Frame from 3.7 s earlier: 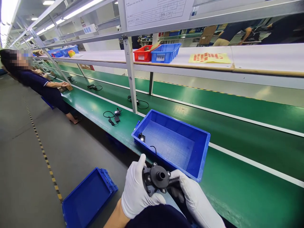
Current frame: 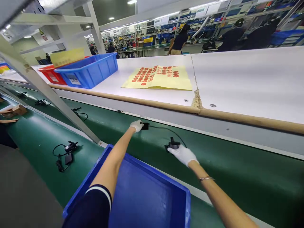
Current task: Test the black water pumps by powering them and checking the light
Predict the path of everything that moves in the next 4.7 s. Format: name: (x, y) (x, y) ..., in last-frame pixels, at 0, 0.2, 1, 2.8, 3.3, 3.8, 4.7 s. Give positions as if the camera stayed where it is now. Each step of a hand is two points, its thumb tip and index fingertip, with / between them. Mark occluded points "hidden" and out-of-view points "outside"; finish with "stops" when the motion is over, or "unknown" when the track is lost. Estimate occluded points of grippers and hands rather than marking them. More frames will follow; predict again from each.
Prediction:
black water pump with cord and adapter: (174, 146) (156, 139) hidden hidden hidden hidden hidden
left hand: (147, 125)/(145, 123) (148, 133)/(146, 130) outside unknown
right hand: (170, 149)/(176, 150) (161, 151)/(166, 153) (93, 202)/(97, 196) unknown

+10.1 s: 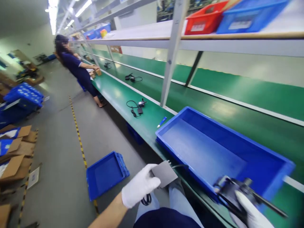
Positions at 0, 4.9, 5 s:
black water pump with cord and adapter: (234, 194) (169, 172) (160, 179)
right hand: (229, 185)/(220, 184) (175, 170)/(160, 175) (166, 176)/(153, 182)

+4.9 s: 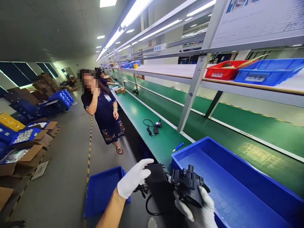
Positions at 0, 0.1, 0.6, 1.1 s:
black water pump with cord and adapter: (189, 184) (180, 188) (172, 188) (178, 182)
right hand: (195, 183)/(180, 186) (186, 186)/(172, 190) (177, 186)/(166, 195) (183, 176)/(167, 183)

